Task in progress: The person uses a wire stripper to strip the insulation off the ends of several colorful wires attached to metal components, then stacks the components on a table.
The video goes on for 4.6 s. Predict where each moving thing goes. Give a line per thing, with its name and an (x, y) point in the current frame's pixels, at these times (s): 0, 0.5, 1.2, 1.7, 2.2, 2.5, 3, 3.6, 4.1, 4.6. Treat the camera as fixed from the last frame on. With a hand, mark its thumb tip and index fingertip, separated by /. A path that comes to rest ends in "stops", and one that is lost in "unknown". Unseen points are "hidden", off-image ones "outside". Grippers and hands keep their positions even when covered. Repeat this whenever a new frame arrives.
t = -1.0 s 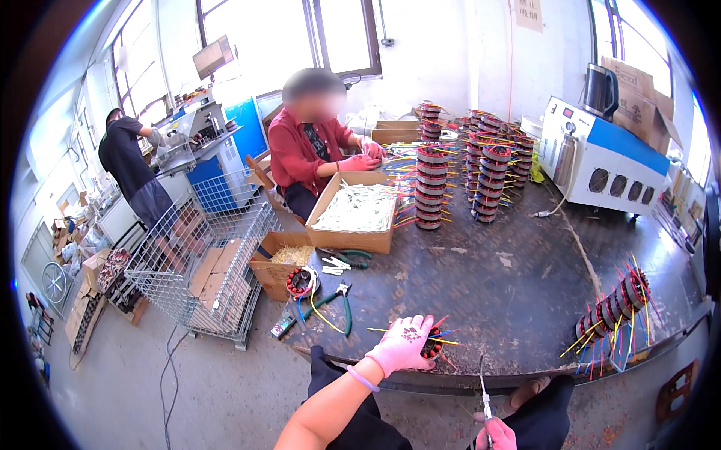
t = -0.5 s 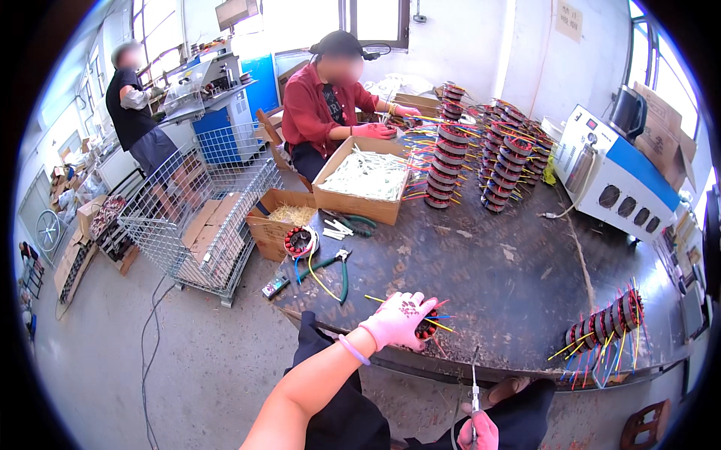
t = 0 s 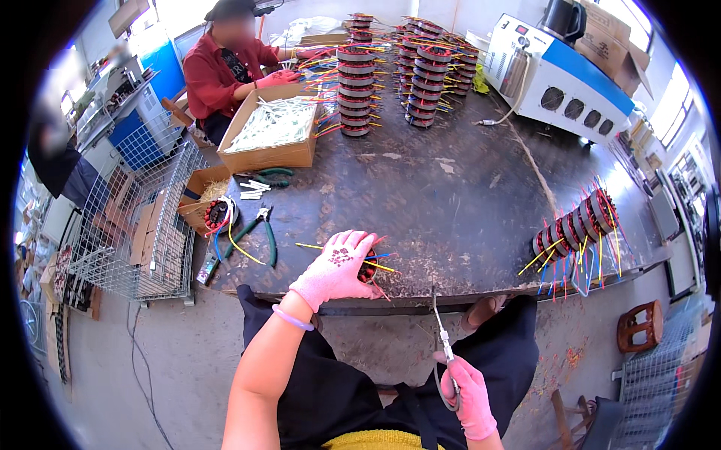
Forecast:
thin torch tool with white handle and curved metal nozzle: (446, 343) (438, 346) (436, 344) (430, 344) (447, 316) (437, 315) (421, 345) (426, 345) stops
left hand: (375, 294)/(374, 236) (374, 297)/(372, 236) (380, 295)/(373, 242) (359, 294)/(353, 232) (372, 289)/(371, 234) (369, 291)/(368, 239) (358, 289)/(358, 234) stops
right hand: (453, 360)/(435, 359) (447, 363)/(428, 360) (444, 362)/(425, 359) (443, 363)/(425, 362) (459, 339)/(440, 347) (450, 338)/(433, 341) (431, 362)/(416, 359) stops

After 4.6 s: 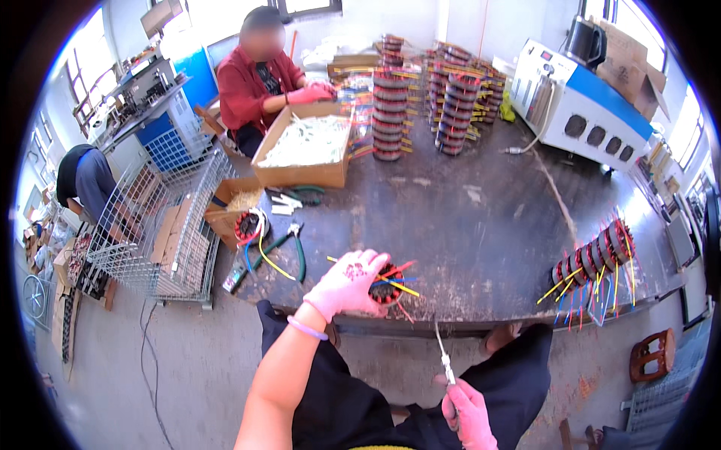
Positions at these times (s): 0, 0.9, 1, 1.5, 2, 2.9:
thin torch tool with white handle and curved metal nozzle: (447, 367) (444, 368) (444, 371) (434, 375) stops
left hand: (382, 309)/(386, 255) (381, 310)/(385, 254) (382, 310)/(385, 255) (382, 308)/(384, 253) (392, 313)/(391, 252) (401, 307)/(395, 256)
right hand: (451, 383)/(437, 378) (450, 385)/(442, 398) (448, 387)/(436, 386) (438, 395)/(425, 387) stops

